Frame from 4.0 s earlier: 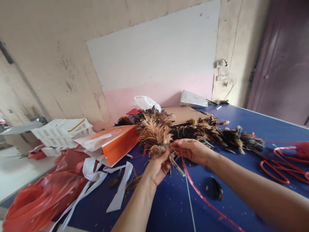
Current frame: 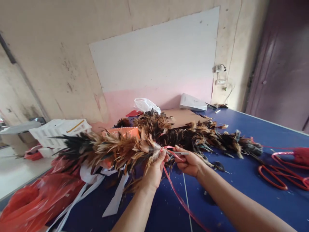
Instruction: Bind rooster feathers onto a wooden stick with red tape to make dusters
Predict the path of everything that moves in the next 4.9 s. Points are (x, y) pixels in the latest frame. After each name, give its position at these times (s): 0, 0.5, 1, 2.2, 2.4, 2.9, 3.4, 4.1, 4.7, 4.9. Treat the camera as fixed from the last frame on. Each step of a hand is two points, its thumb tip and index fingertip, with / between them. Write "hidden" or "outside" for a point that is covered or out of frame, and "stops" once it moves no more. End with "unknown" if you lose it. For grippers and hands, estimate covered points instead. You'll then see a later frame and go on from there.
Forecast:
brown and black feather duster on a wooden stick: (121, 148) (101, 159) hidden (156, 114) (161, 114) (166, 108) (187, 114) (186, 107) (183, 113) (185, 107)
red plastic tape strand: (168, 177) (167, 182) (167, 157) (208, 141) (222, 137) (182, 158) (202, 183) stops
left hand: (165, 152)/(165, 150) (158, 152)/(159, 146) unknown
right hand: (175, 147)/(176, 150) (163, 162)/(162, 166) (169, 158)/(172, 168) (216, 132)/(222, 136) (236, 126)/(244, 132) (190, 155)/(187, 153) (187, 150)/(188, 159) (189, 150)/(191, 157) (185, 151)/(188, 159) (184, 153)/(184, 159)

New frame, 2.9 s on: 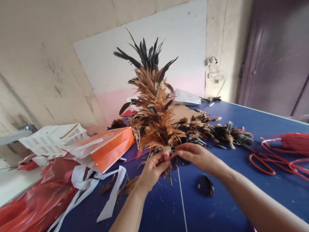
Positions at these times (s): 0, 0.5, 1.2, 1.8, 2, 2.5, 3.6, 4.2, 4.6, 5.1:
brown and black feather duster on a wooden stick: (154, 106) (176, 111) (174, 103) (172, 110) (173, 104) (173, 102) (181, 108) (192, 113) (189, 105) (178, 115)
red plastic tape strand: (173, 155) (192, 180) (191, 178) (191, 180) (191, 181) (192, 179) (190, 186) (190, 182) (191, 184) (189, 186)
left hand: (171, 161)/(173, 158) (167, 158)/(170, 156) (167, 157)/(168, 154) (166, 153)/(170, 155) (165, 153)/(166, 159) (163, 152)/(168, 161) (166, 159)/(168, 173) (171, 158)/(170, 163) (175, 160)/(177, 163) (176, 159)/(180, 165)
right hand: (181, 153)/(178, 150) (177, 147)/(179, 157) (180, 147)/(183, 154) (176, 149)/(179, 156) (175, 150)/(176, 157) (174, 150)/(175, 156) (173, 160)/(171, 162) (172, 156)/(173, 159) (176, 152)/(182, 160) (177, 149)/(172, 153)

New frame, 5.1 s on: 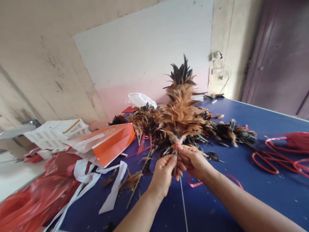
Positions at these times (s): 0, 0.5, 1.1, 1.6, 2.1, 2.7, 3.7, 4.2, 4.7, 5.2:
brown and black feather duster on a wooden stick: (181, 111) (185, 107) (180, 97) (186, 101) (171, 92) (214, 88) (176, 90) (166, 90) (173, 79) (139, 88)
red plastic tape strand: (190, 182) (194, 176) (197, 174) (200, 172) (201, 172) (185, 150) (181, 146) (180, 151) (178, 152) (175, 152)
left hand: (177, 156)/(181, 162) (183, 164)/(182, 164) (184, 166)/(185, 170) (186, 166)/(186, 166) (187, 167)/(189, 168) (182, 164)/(185, 169) (187, 167)/(187, 173) (190, 169)/(190, 173) (189, 168)/(188, 171) (189, 166)/(187, 171)
right hand: (178, 146)/(173, 150) (178, 148)/(180, 151) (177, 151)/(181, 154) (180, 152)/(182, 153) (178, 155)/(180, 157) (182, 157)/(176, 155) (178, 154)/(179, 155) (179, 158)/(180, 159) (176, 159)/(179, 160) (174, 160)/(178, 161)

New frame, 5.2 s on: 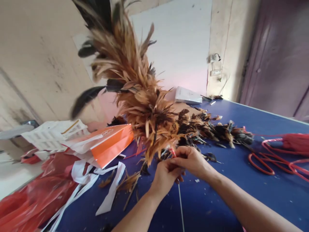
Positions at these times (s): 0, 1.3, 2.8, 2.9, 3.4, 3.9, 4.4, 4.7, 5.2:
brown and black feather duster on a wooden stick: (138, 90) (147, 96) (134, 90) (136, 97) (137, 117) (146, 115) (150, 119) (150, 113) (145, 122)
red plastic tape strand: (173, 153) (199, 181) hidden hidden (193, 188) (194, 188) (222, 212) (221, 210) (217, 204)
right hand: (172, 161)/(175, 163) (173, 158)/(175, 159) (166, 165)/(168, 168) (165, 166)/(167, 170) (165, 167)/(169, 172) (167, 169)/(172, 175) (167, 169)/(167, 171) (167, 170)/(168, 175) (168, 169)/(171, 173)

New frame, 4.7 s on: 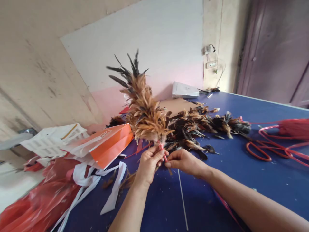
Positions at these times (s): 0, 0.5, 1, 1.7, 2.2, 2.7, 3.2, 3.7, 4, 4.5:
brown and black feather duster on a wooden stick: (145, 111) (141, 120) (136, 124) (132, 131) (131, 126) (139, 122) (142, 122) (132, 118) (142, 121) (138, 112)
red plastic tape strand: (220, 198) (216, 193) (206, 184) (201, 183) (199, 184) (197, 184) (198, 178) (198, 188) (198, 182) (195, 183)
right hand: (166, 166)/(167, 170) (166, 164)/(170, 167) (166, 162)/(171, 166) (167, 159)/(172, 165) (166, 156)/(172, 162) (167, 155)/(172, 164) (166, 168)/(166, 170) (168, 169)/(170, 172) (171, 164)/(172, 168) (170, 168)/(173, 172)

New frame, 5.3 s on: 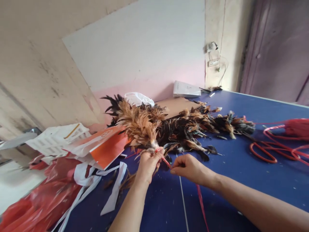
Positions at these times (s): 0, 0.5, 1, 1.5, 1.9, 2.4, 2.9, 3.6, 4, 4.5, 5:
brown and black feather duster on a wooden stick: (138, 126) (146, 119) (153, 116) (150, 107) (153, 116) (167, 113) (168, 94) (150, 105) (161, 108) (162, 102) (158, 108)
red plastic tape strand: (199, 192) (198, 191) (199, 195) (199, 199) (199, 199) (201, 195) (198, 197) (200, 194) (205, 200) (205, 201) (203, 203)
left hand: (164, 149)/(164, 149) (165, 152)/(166, 148) (167, 152)/(168, 148) (169, 157)/(173, 151) (170, 152)/(170, 153) (172, 157)/(173, 157) (173, 159)/(177, 159) (170, 157)/(173, 152) (172, 158)/(175, 155) (173, 157)/(173, 156) (172, 154)/(170, 155)
right hand: (171, 172)/(174, 174) (169, 177)/(174, 179) (169, 179)/(173, 181) (168, 186)/(177, 186) (168, 183)/(178, 182) (171, 184)/(170, 185) (171, 184)/(171, 182) (170, 183)/(173, 182) (169, 185)/(171, 185) (170, 181)/(174, 183) (170, 177)/(176, 179)

